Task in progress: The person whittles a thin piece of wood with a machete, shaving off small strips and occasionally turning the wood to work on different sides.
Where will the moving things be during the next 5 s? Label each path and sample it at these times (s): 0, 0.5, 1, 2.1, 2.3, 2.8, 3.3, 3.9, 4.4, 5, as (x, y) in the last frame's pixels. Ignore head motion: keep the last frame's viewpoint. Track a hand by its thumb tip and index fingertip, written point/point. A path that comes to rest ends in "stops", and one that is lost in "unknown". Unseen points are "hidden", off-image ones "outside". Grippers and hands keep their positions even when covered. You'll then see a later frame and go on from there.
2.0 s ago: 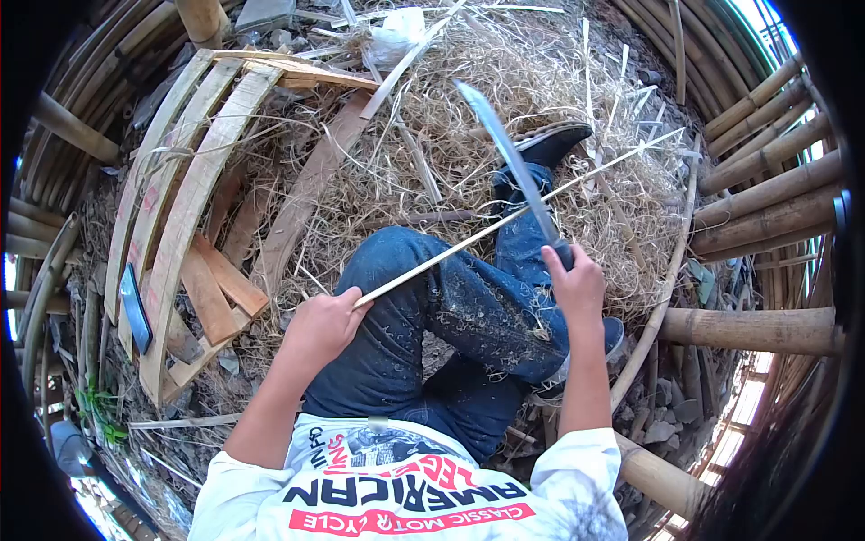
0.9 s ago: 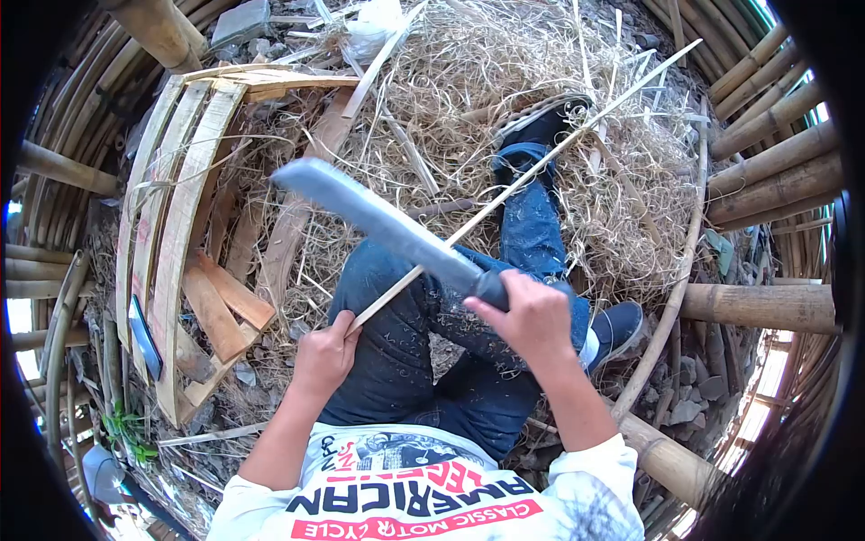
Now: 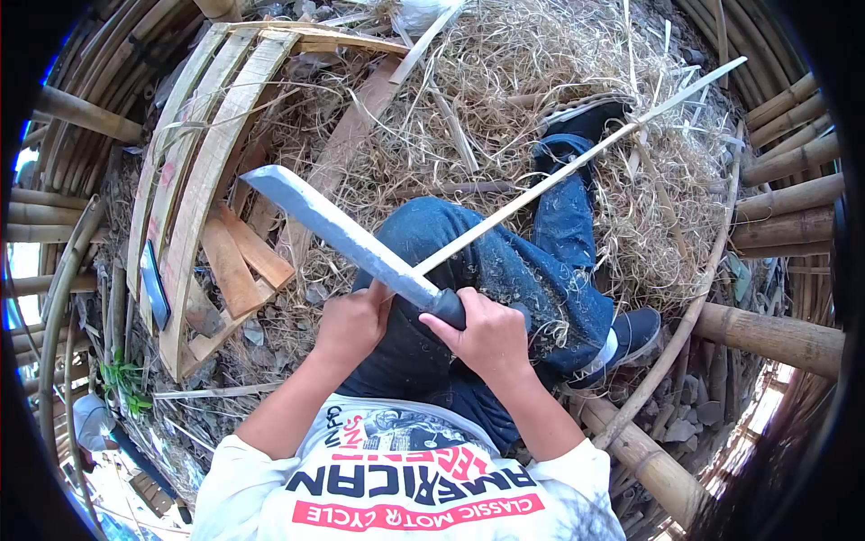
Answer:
machete with black handle: (368, 253) (455, 175) (532, 140) (383, 230) (398, 217) (416, 215) (446, 190) (561, 141) (609, 133) (348, 238)
left hand: (388, 292)/(380, 289) (387, 289)/(379, 289) (384, 288)/(376, 287) (392, 285)/(385, 282) (391, 284)/(383, 282) (392, 284)/(383, 284) (389, 286)/(378, 286) (391, 286)/(382, 285) (390, 287)/(379, 283) (389, 288)/(393, 275)
right hand: (423, 316)/(463, 306) (502, 264)/(536, 261) (561, 224)/(587, 236) (444, 291)/(487, 288) (454, 282)/(499, 283) (473, 278)/(517, 275) (502, 267)/(545, 271) (586, 221)/(609, 238) (611, 204)/(622, 229) (402, 308)/(447, 306)

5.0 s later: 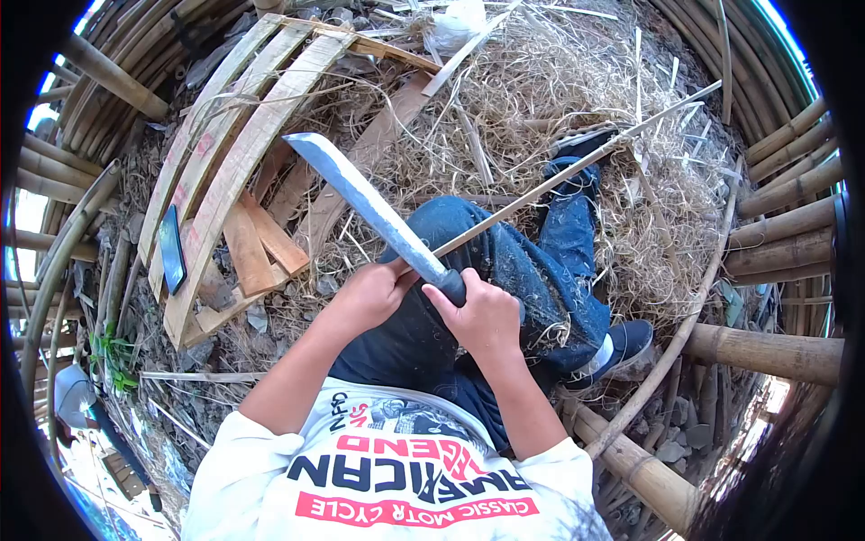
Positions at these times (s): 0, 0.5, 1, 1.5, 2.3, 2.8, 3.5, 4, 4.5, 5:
machete with black handle: (383, 219) (436, 201) (508, 171) (465, 193) (477, 204) (553, 175) (584, 159) (517, 178) (499, 166) (612, 163)
thin bamboo strip: (557, 180) (556, 177) (547, 178) (560, 180) (562, 180) (561, 173) (567, 175) (560, 169) (565, 167) (583, 177)
left hand: (413, 270)/(417, 260) (410, 270)/(398, 270) (405, 271)/(395, 270) (414, 271)/(406, 266) (415, 270)/(403, 268) (418, 269)/(408, 269) stops
right hand: (426, 286)/(465, 290) (482, 270)/(521, 274) (537, 251)/(567, 267) (496, 271)/(527, 281) (520, 269)/(553, 273) (564, 250)/(582, 268) (593, 220)/(609, 239) (555, 236)/(582, 235) (522, 252)/(549, 257) (610, 228)/(623, 244)

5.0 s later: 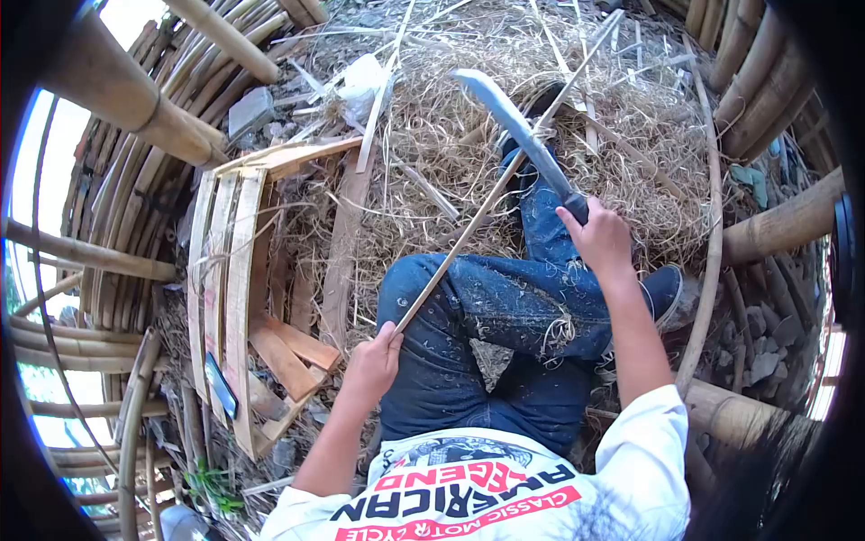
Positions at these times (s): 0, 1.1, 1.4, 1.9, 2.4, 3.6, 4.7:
machete with black handle: (530, 142) (397, 263) (395, 262) (397, 263) (319, 337) (349, 347) (436, 263)
thin bamboo strip: (508, 174) (478, 215) (455, 224) (446, 236) (424, 259) (443, 262) (456, 269)
left hand: (399, 329)/(393, 331) (414, 366)/(391, 342) (411, 368)/(391, 357) (387, 367)/(376, 386) (367, 384)/(363, 382) (381, 400)/(380, 396) (401, 403)/(398, 401)
right hand: (561, 205)/(587, 210) (460, 315)/(488, 297) (460, 315)/(487, 296) (461, 315)/(486, 296) (399, 401)/(424, 384) (427, 406)/(458, 392) (484, 335)/(509, 336)

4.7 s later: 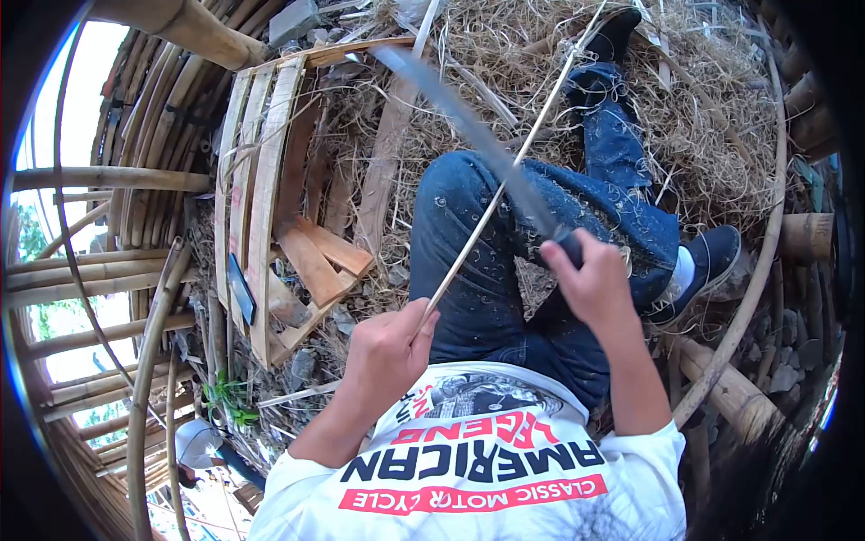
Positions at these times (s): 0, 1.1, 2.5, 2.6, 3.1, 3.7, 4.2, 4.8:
machete with black handle: (493, 153) (485, 177) (490, 159) (547, 134) (543, 130) (512, 149) (521, 114) (537, 89)
thin bamboo strip: (518, 160) (516, 179) (506, 196) (510, 192) (509, 195) (514, 184) (511, 169) (479, 168)
left hand: (433, 312)/(430, 311) (444, 320)/(443, 322) (430, 351)/(432, 357) (435, 355)/(431, 360) (431, 352)/(425, 349) (430, 348)/(427, 360) (396, 373)/(396, 385) (330, 392)/(333, 401)
right hand: (540, 244)/(566, 253) (525, 267)/(553, 273) (544, 235)/(573, 246) (575, 202)/(595, 222) (574, 199)/(591, 222) (550, 223)/(572, 242) (563, 191)/(579, 222) (566, 177)/(588, 197)

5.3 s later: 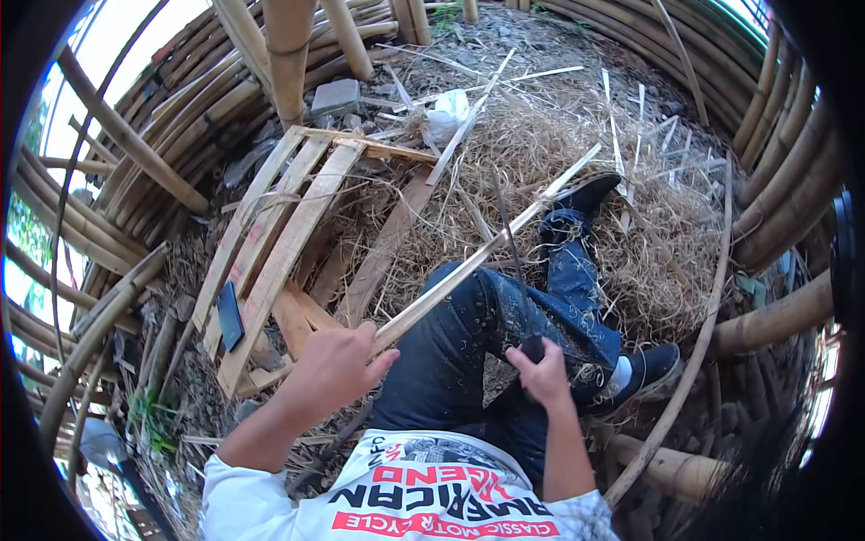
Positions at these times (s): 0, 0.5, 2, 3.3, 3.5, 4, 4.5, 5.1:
machete with black handle: (516, 264) (389, 310) (501, 265) (495, 262) (509, 256) (490, 259) (555, 220) (550, 230)
thin bamboo strip: (495, 243) (493, 254) (508, 263) (526, 265) (529, 263) (525, 261) (532, 254) (516, 254)
left hand: (394, 352)/(363, 345) (421, 379)/(402, 366) (433, 373)/(418, 370) (432, 383)/(428, 375) (438, 387)/(436, 378) (423, 381)/(425, 371) (418, 384)/(421, 372) (401, 382)/(409, 371)
right hand: (510, 349)/(521, 352) (462, 379)/(468, 364) (542, 334)/(551, 333) (539, 333)/(546, 332) (539, 331)/(548, 329) (541, 323)/(547, 320) (570, 284)/(575, 282) (561, 293)/(571, 290)

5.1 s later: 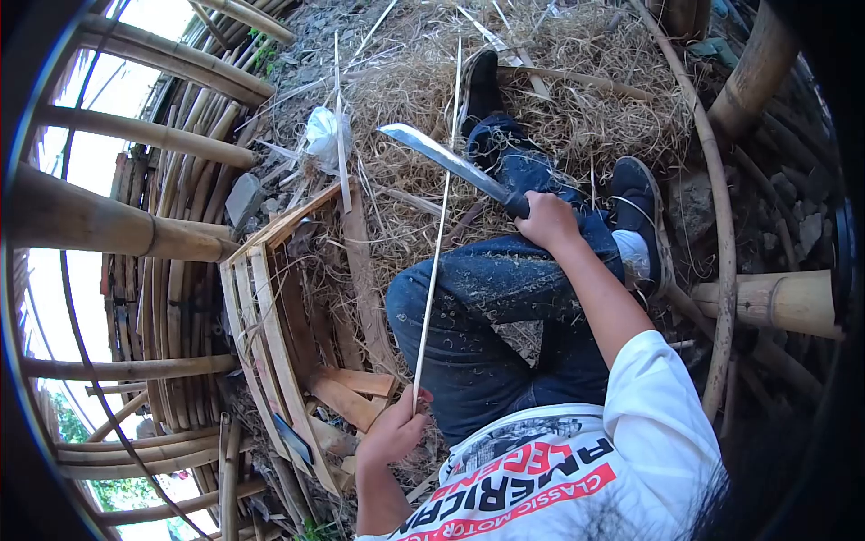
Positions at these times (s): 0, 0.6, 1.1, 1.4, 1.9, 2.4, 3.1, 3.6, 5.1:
machete with black handle: (462, 168) (463, 166) (483, 144) (483, 167) (598, 160) (709, 164) (564, 179) (401, 297) (432, 279)
thin bamboo strip: (442, 223) (431, 220) (411, 234) (407, 229) (402, 240) (402, 240) (402, 240) (424, 241) (434, 267)
left hand: (425, 414)/(428, 398) (425, 392)/(431, 386) (394, 388)/(388, 386) (385, 382)/(375, 379) (601, 349)/(600, 308) (641, 371)/(656, 331) (416, 339)/(396, 312) (409, 391)/(407, 399) (433, 436)/(433, 437)
right hand: (521, 216)/(530, 203) (517, 215)/(527, 202) (530, 209)/(540, 209) (521, 272)/(530, 271) (606, 291)/(614, 289) (674, 283)/(680, 277) (585, 322)/(600, 318) (476, 381)/(492, 365) (499, 332)/(531, 314)

